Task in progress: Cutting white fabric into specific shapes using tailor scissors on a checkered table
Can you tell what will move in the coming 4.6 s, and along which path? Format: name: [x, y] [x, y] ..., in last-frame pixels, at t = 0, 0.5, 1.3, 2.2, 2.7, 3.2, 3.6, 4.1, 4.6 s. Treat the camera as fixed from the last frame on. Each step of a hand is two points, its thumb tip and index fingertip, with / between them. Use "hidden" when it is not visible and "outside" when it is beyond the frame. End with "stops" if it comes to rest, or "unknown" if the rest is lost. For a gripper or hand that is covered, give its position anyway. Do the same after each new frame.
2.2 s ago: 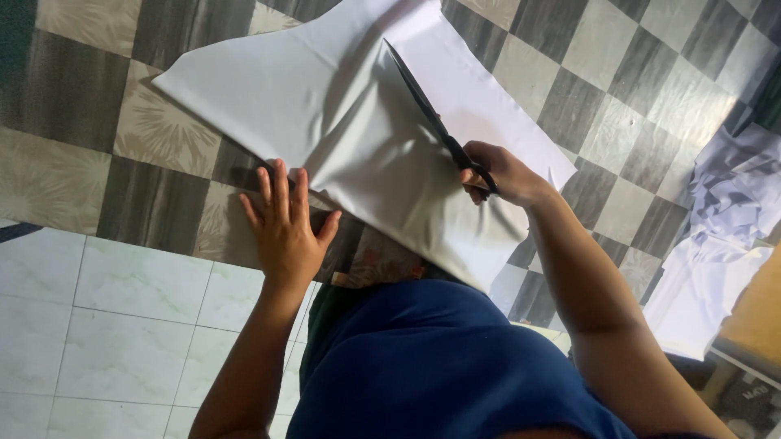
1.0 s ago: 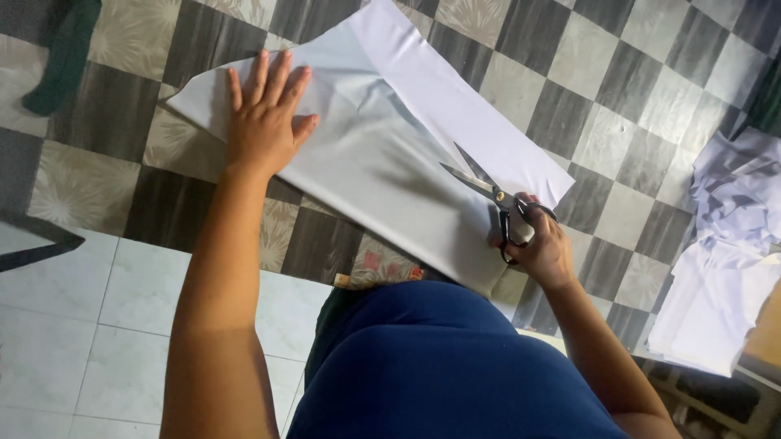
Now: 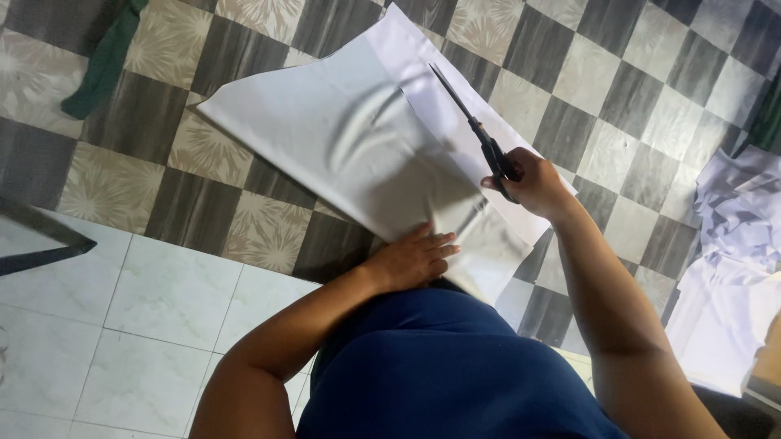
black tailor scissors: [482, 134] [463, 160] [438, 133] [428, 121] [420, 109] [416, 104] [478, 95] [576, 189] [629, 290]
long white fabric strip: [470, 116] [470, 116] [470, 116] [470, 116] [470, 116] [470, 116] [470, 116] [495, 150] [527, 152]
left hand: [445, 275]/[443, 265] [449, 279]/[448, 269] [448, 280]/[448, 269] [449, 280]/[447, 269] [450, 278]/[446, 267] [448, 278]/[446, 268] [449, 276]/[446, 265] [453, 288]/[462, 274] [545, 256]/[566, 251]
right hand: [483, 182]/[501, 168] [477, 199]/[482, 199] [447, 169]/[454, 171] [439, 157]/[447, 165] [428, 142]/[438, 148] [423, 136]/[432, 144] [462, 146]/[482, 132] [584, 234]/[603, 210] [622, 326]/[611, 323]

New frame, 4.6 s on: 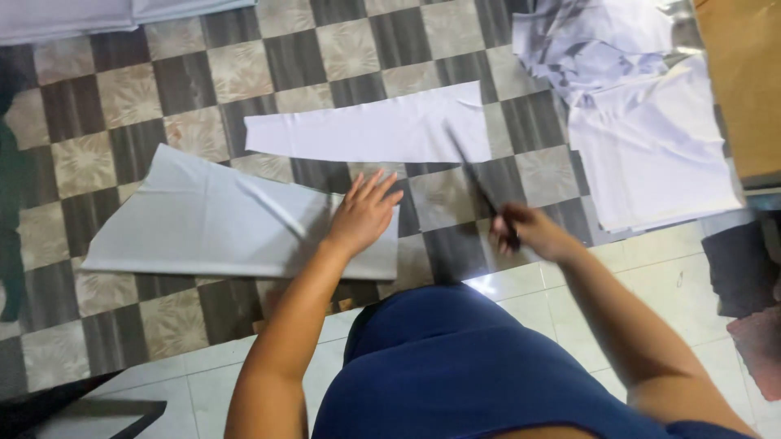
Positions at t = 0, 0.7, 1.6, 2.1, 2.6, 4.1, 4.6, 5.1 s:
black tailor scissors: [481, 189] [487, 223] [446, 205] [435, 167] [435, 166] [371, 205] [366, 195] [355, 163]
long white fabric strip: [372, 132] [372, 132] [377, 134] [377, 134] [375, 134] [348, 135] [347, 134] [313, 139]
left hand: [390, 208]/[402, 193] [401, 162]/[404, 150] [380, 167]/[382, 151] [380, 168]/[381, 151] [380, 167]/[378, 149] [323, 155]/[320, 153] stops
right hand: [492, 223]/[493, 226] [498, 244]/[492, 253] [440, 222]/[445, 232] [433, 181]/[437, 200] [429, 186]/[437, 199] [370, 225]/[377, 236] [364, 217]/[372, 228] [350, 182]/[362, 196]

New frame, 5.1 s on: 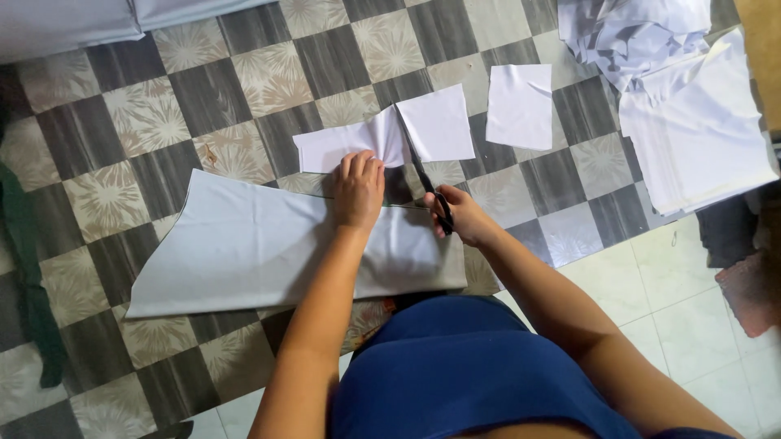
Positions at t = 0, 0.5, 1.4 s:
black tailor scissors: [422, 173] [509, 173] [695, 160]
long white fabric strip: [351, 145] [382, 133] [557, 91]
left hand: [382, 167]/[380, 167] [406, 129]/[406, 125] [541, 94]/[551, 80]
right hand: [422, 195]/[430, 207] [514, 207]/[510, 213] [698, 201]/[689, 204]

